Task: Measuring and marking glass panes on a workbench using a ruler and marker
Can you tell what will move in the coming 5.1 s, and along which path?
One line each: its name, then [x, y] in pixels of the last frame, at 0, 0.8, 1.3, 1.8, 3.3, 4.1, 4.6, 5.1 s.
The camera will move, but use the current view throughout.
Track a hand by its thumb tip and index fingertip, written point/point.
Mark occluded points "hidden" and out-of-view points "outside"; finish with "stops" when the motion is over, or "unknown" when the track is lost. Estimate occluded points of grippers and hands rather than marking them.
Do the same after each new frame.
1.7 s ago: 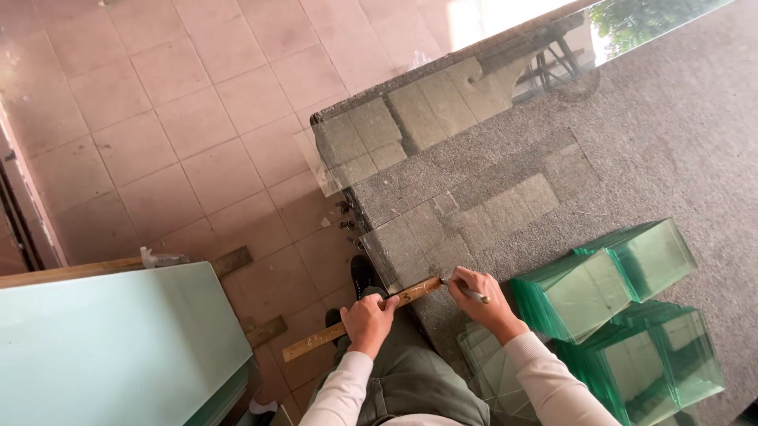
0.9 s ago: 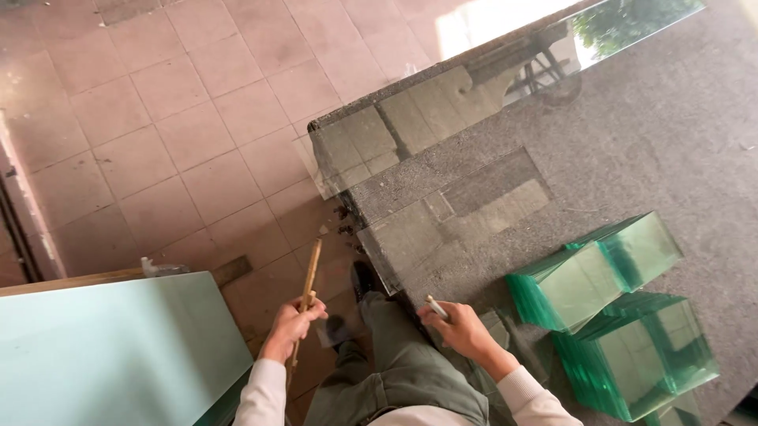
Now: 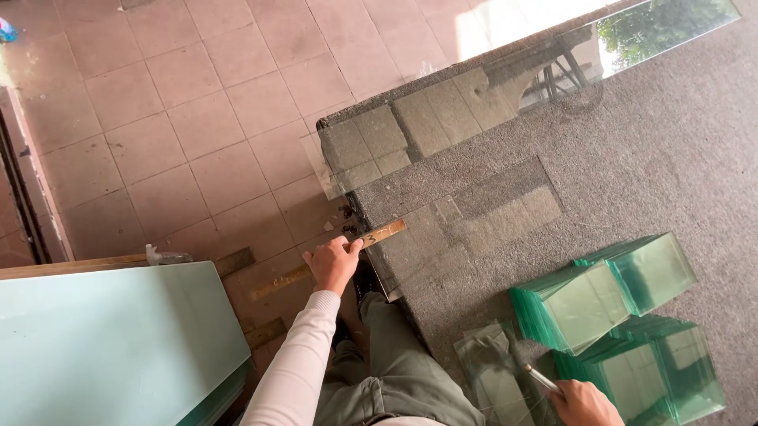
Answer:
wooden ruler: [328, 258] [329, 252] [330, 251] [363, 321] [334, 286] [336, 254] [334, 252] [357, 298]
pen-shaped glass cutter: [544, 380] [432, 212] [425, 223] [465, 294] [527, 372] [442, 200] [431, 219] [455, 272]
left hand: [359, 241]/[351, 253] [361, 233]/[351, 246] [365, 232]/[352, 248] [397, 306]/[380, 313] [357, 270]/[350, 280] [365, 234]/[356, 246] [365, 233]/[355, 247] [395, 276]/[377, 288]
right hand: [544, 389]/[557, 401] [415, 209]/[418, 210] [412, 219]/[415, 222] [449, 288]/[457, 295] [525, 397]/[535, 397] [429, 195]/[426, 200] [416, 216]/[418, 216] [439, 262]/[445, 267]

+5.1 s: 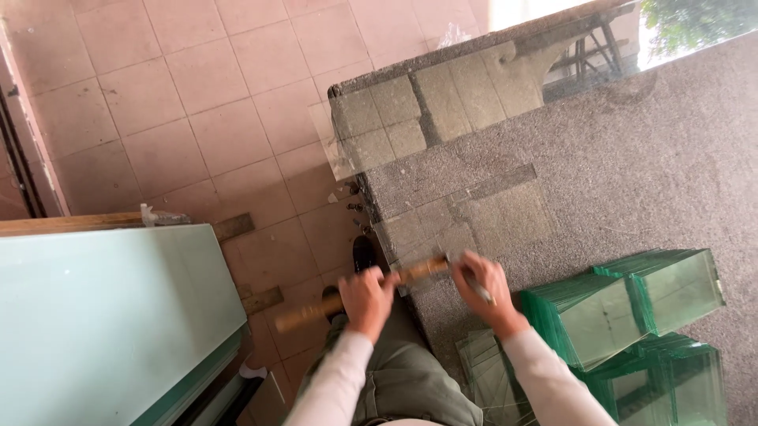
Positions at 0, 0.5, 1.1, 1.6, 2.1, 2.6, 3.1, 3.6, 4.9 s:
wooden ruler: [361, 293] [377, 285] [296, 300] [348, 306] [333, 250] [336, 239] [336, 237] [343, 268] [336, 314]
pen-shaped glass cutter: [471, 279] [512, 329] [444, 326] [521, 373] [552, 408] [467, 198] [450, 220] [458, 256] [424, 328]
small clear glass pane: hidden hidden [408, 339] [493, 375] [508, 396] hidden hidden hidden hidden
left hand: [404, 274]/[383, 283] [403, 290]/[386, 286] [316, 299]/[317, 303] [373, 316]/[356, 307] [364, 233]/[355, 246] [373, 222]/[359, 235] [372, 222]/[359, 233] [390, 248]/[371, 265] [361, 313]/[357, 313]
right hand: [455, 266]/[461, 272] [488, 314]/[477, 315] [432, 335]/[424, 329] [520, 395]/[525, 395] [549, 414]/outside [454, 190]/[447, 197] [432, 214]/[434, 215] [442, 248]/[447, 254] [410, 346]/[408, 331]

